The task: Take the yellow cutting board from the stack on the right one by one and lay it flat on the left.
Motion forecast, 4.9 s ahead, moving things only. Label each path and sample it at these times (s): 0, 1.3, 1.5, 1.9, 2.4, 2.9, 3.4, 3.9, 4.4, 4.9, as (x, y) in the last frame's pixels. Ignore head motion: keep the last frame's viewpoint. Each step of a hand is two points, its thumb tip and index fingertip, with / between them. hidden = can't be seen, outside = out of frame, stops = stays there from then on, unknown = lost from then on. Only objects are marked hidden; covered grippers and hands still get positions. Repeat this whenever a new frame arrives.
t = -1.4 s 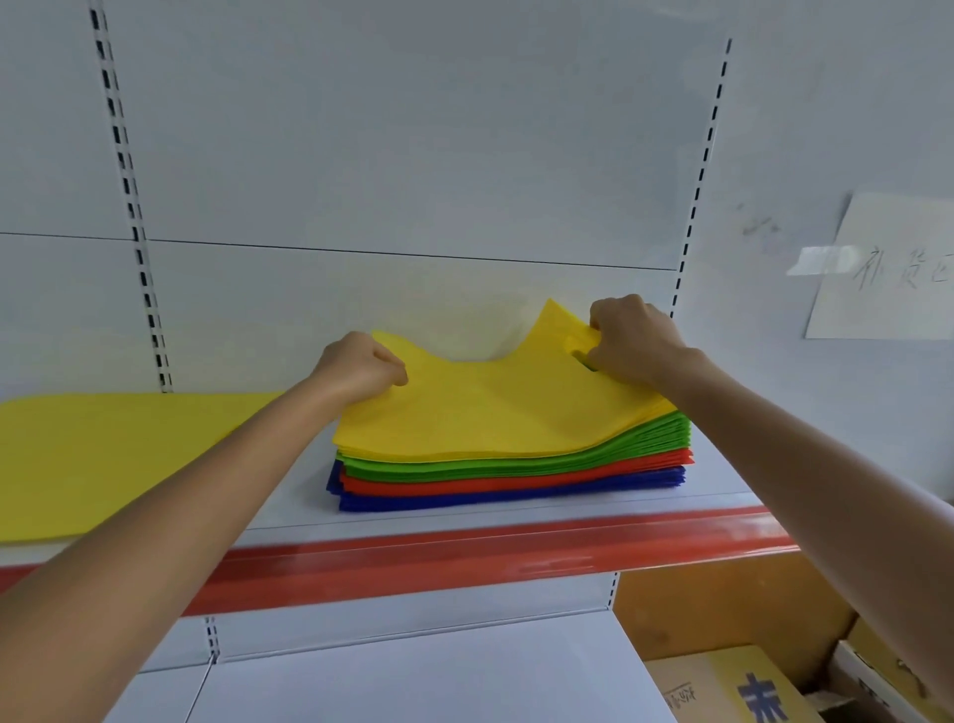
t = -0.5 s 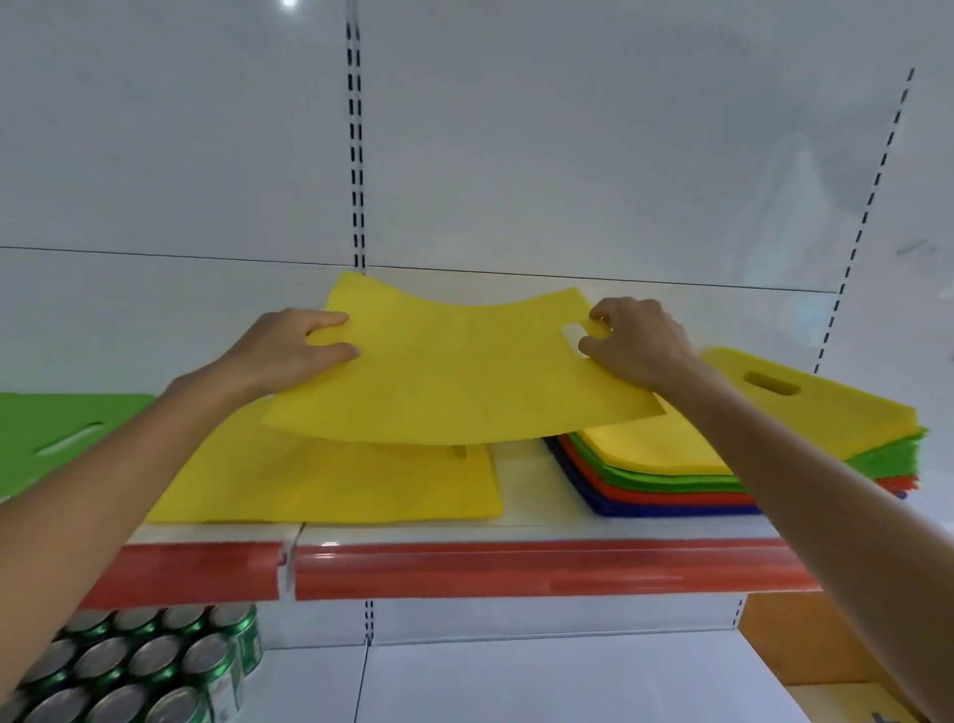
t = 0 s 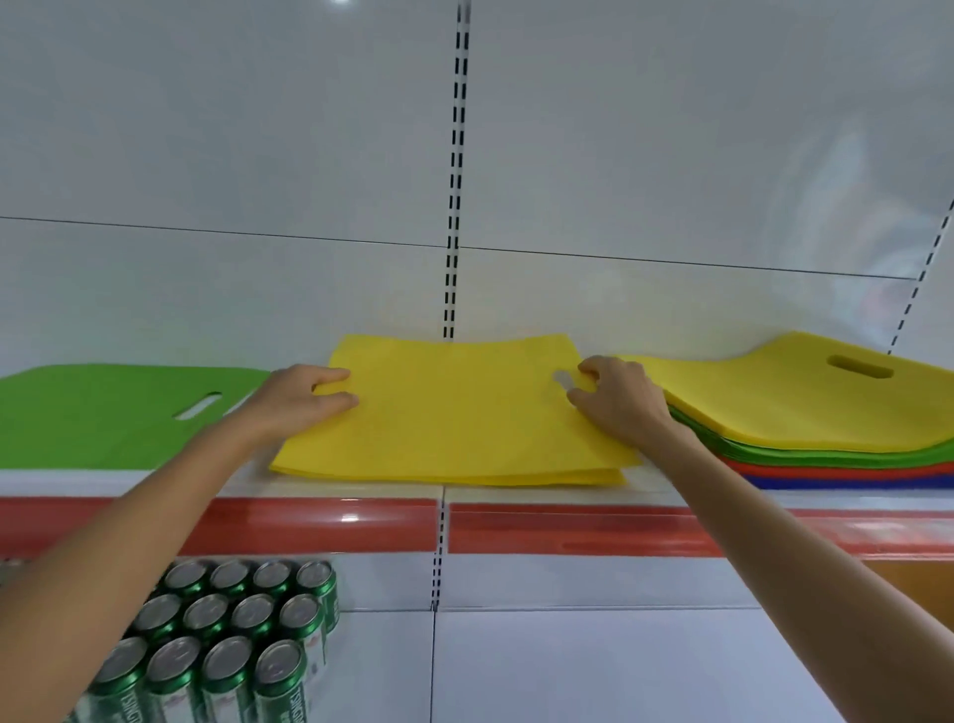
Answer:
thin yellow cutting board: (455, 405) (459, 432) (459, 432) (459, 432) (459, 432) (459, 432) (459, 432) (459, 432) hidden hidden
thin yellow cutting board: (797, 394) (797, 394) (797, 394) (797, 394) (811, 401) (802, 394) (595, 345) (454, 387) (444, 425) (426, 428)
left hand: (358, 396)/(352, 367) (673, 360)/(635, 343) (702, 381)/(649, 364) (706, 389)/(658, 391) (696, 377)/(691, 363) (689, 363)/(671, 332) (496, 328)/(483, 297) (347, 360)/(343, 332) (334, 413)/(339, 398) (525, 351)/(511, 328)
right hand: (570, 385)/(580, 358) (841, 333)/(851, 336) (868, 359)/(876, 342) (859, 360)/(887, 355) (866, 354)/(883, 340) (903, 345)/(868, 319) (720, 321)/(718, 300) (564, 357)/(577, 347) (550, 415)/(573, 414) (667, 316)/(669, 317)

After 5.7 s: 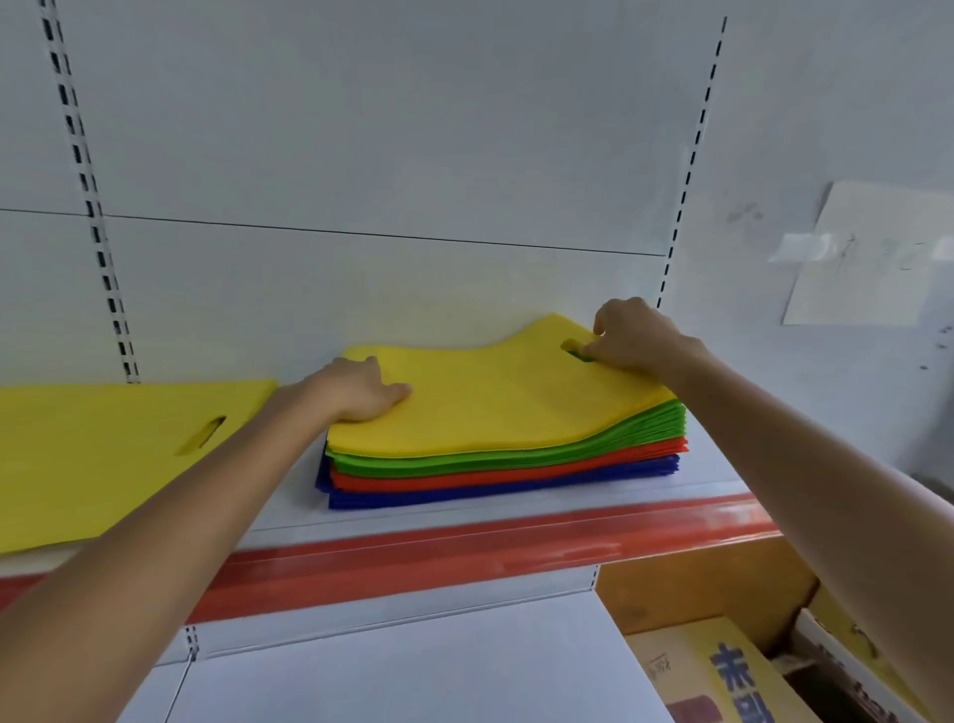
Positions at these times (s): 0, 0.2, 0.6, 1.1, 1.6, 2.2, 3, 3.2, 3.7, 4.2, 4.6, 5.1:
thin yellow cutting board: (495, 395) (495, 395) (499, 393) (494, 388) (474, 380) (360, 338) (128, 447) (120, 448) (63, 457) stops
left hand: (410, 380)/(371, 354) (410, 380)/(371, 365) (414, 370)/(404, 331) (366, 368)/(369, 338) (334, 349)/(344, 323) (178, 293)/(193, 280) outside outside (261, 351)/(270, 333) (411, 390)/(376, 356) (412, 386)/(385, 354) (390, 380)/(387, 346)
right hand: (575, 348)/(600, 333) (575, 339)/(599, 328) (576, 340)/(589, 320) (585, 338)/(584, 315) (584, 315)/(584, 308) (475, 300)/(489, 266) (192, 418)/(234, 406) (174, 400)/(225, 385) (483, 330)/(501, 314) (583, 347)/(599, 317) (577, 348)/(589, 321) (577, 348)/(576, 302)

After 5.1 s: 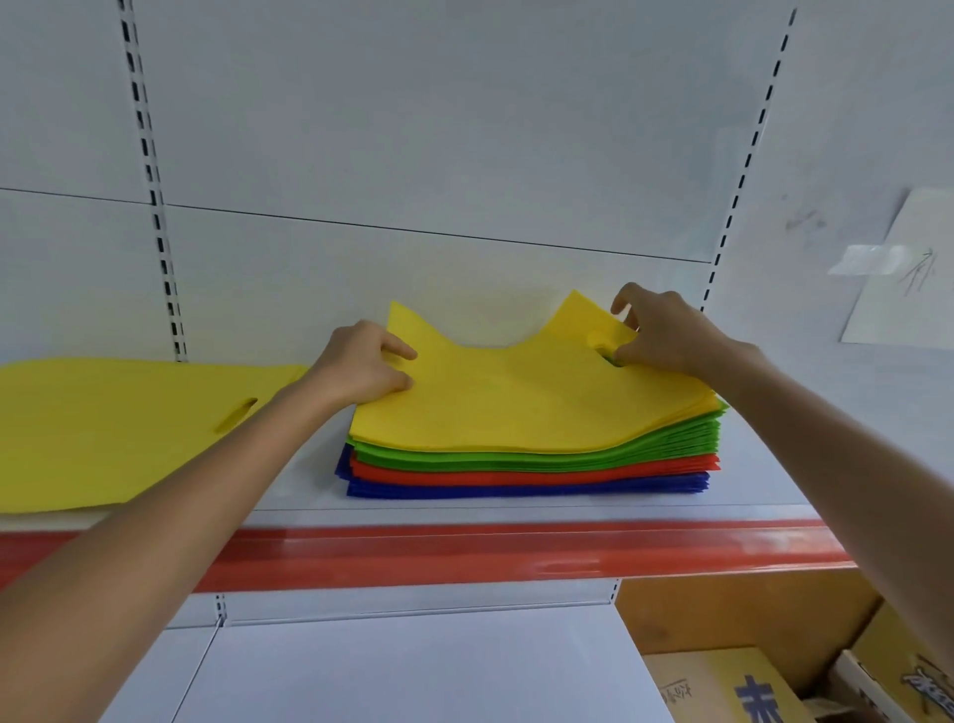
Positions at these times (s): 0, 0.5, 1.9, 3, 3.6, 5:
thin yellow cutting board: (522, 391) (426, 308) (117, 434) stops
thin yellow cutting board: hidden (559, 398) (559, 398) (522, 395) (531, 394) (257, 327)
left hand: (413, 377)/(413, 343) (296, 278)/(290, 243) (105, 339)/(113, 286) (427, 390)/(414, 341) (416, 372)/(412, 338) (31, 306)/(51, 277)
right hand: (607, 357)/(610, 308) (556, 278)/(565, 240) (293, 310)/(319, 297) (608, 354)/(612, 323) (615, 352)/(613, 319) (347, 298)/(372, 273)

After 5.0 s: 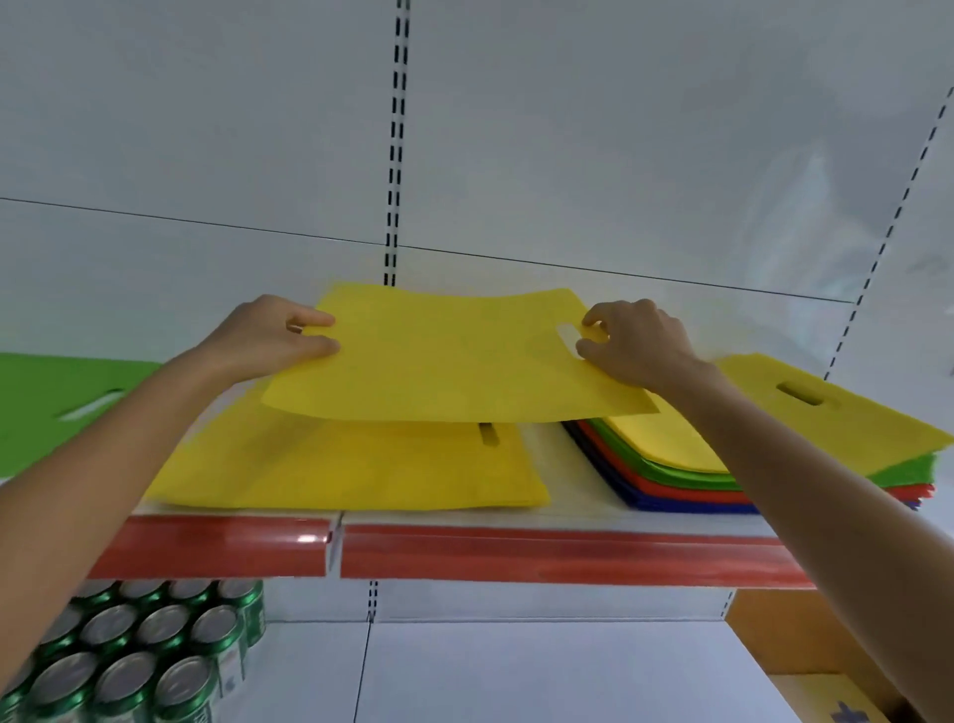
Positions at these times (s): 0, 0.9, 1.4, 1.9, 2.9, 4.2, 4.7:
thin yellow cutting board: (455, 353) (356, 440) (332, 445) (332, 445) (332, 445) (332, 445) hidden
thin yellow cutting board: (753, 414) (753, 414) (753, 414) (753, 414) (680, 419) (467, 359) (359, 428)
left hand: (338, 338)/(335, 312) (215, 422)/(227, 415) (412, 347)/(404, 327) (603, 380)/(584, 358) (617, 405)/(598, 379) (354, 320)/(346, 286) (243, 392)/(243, 359)
right hand: (577, 335)/(584, 312) (464, 423)/(483, 417) (609, 324)/(615, 327) (782, 385)/(790, 368) (778, 380)/(780, 361) (590, 317)/(604, 309) (481, 394)/(499, 382)

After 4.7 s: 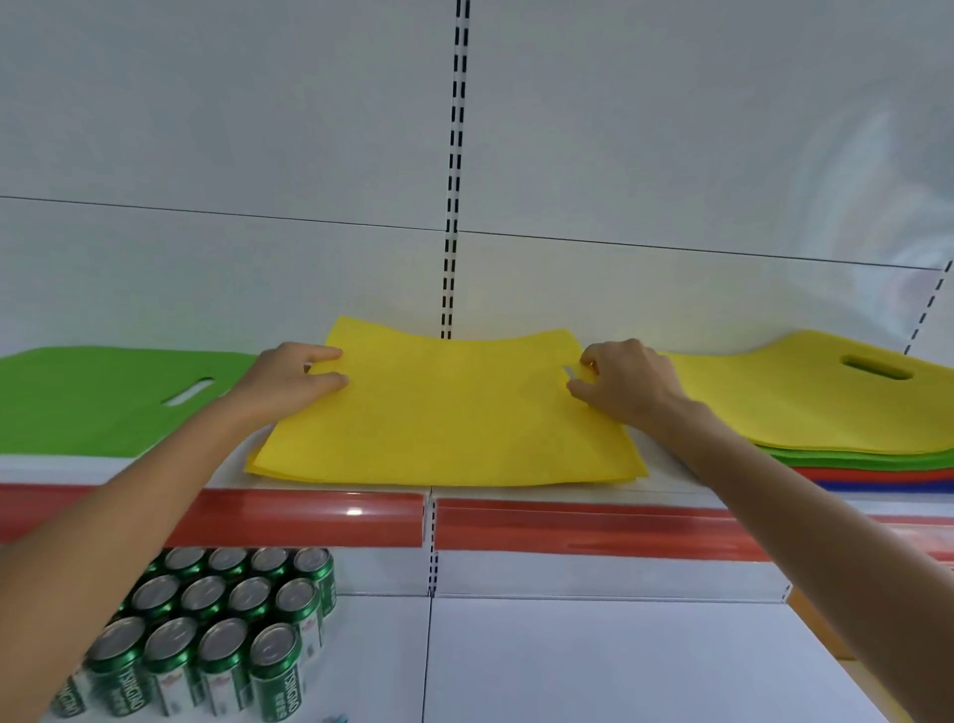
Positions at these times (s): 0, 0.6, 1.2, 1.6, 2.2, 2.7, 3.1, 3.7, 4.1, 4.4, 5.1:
thin yellow cutting board: (450, 407) (441, 418) (435, 421) (435, 421) (435, 421) (435, 421) (435, 421) (435, 421) (435, 421) hidden hidden
thin yellow cutting board: (805, 394) (805, 394) (805, 394) (805, 394) (813, 399) (807, 399) (770, 352) (537, 340) (456, 394) (446, 421) (435, 423)
left hand: (349, 373)/(343, 343) (351, 398)/(338, 368) (660, 344)/(634, 319) (715, 393)/(663, 365) (719, 389)/(680, 351) (708, 374)/(685, 344) (665, 336)/(641, 300) (433, 307)/(426, 280) (357, 349)/(353, 328) (346, 374)/(347, 366) (384, 363)/(379, 346)
right hand: (571, 373)/(585, 361) (549, 391)/(574, 392) (833, 333)/(839, 320) (907, 370)/(905, 351) (884, 369)/(889, 348) (907, 357)/(905, 337) (880, 324)/(880, 293) (662, 308)/(675, 290) (574, 361)/(590, 344) (554, 391)/(581, 384) (585, 377)/(597, 371)

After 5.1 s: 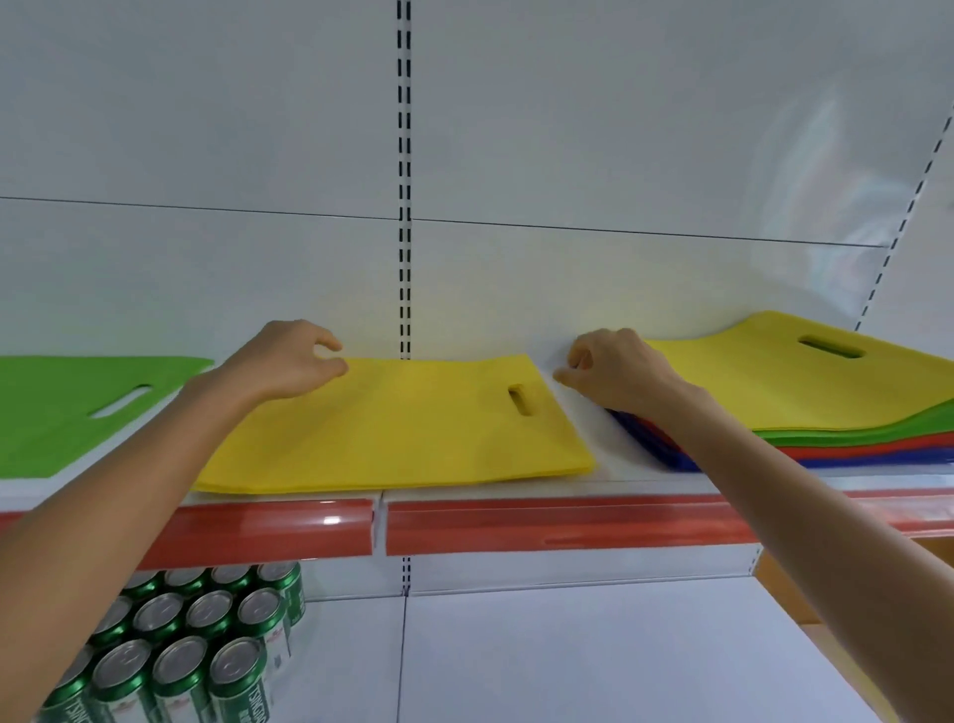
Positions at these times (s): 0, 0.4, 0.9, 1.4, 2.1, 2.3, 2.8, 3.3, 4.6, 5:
thin yellow cutting board: (768, 376) (768, 376) (768, 376) (755, 380) (762, 361) (703, 334) (481, 346) (414, 413) stops
left hand: (346, 359)/(341, 341) (604, 332)/(585, 313) (670, 363)/(634, 344) (673, 362)/(637, 341) (649, 304)/(633, 288) (585, 277)/(571, 260) (355, 288)/(357, 270) (302, 390)/(295, 365) (669, 356)/(632, 329) (676, 366)/(630, 353)
right hand: (556, 365)/(568, 359) (756, 328)/(752, 319) (834, 340)/(843, 330) (837, 333)/(851, 327) (842, 296)/(836, 266) (806, 275)/(803, 246) (602, 288)/(610, 265) (526, 382)/(540, 378) (844, 337)/(852, 322) (845, 343)/(853, 328)

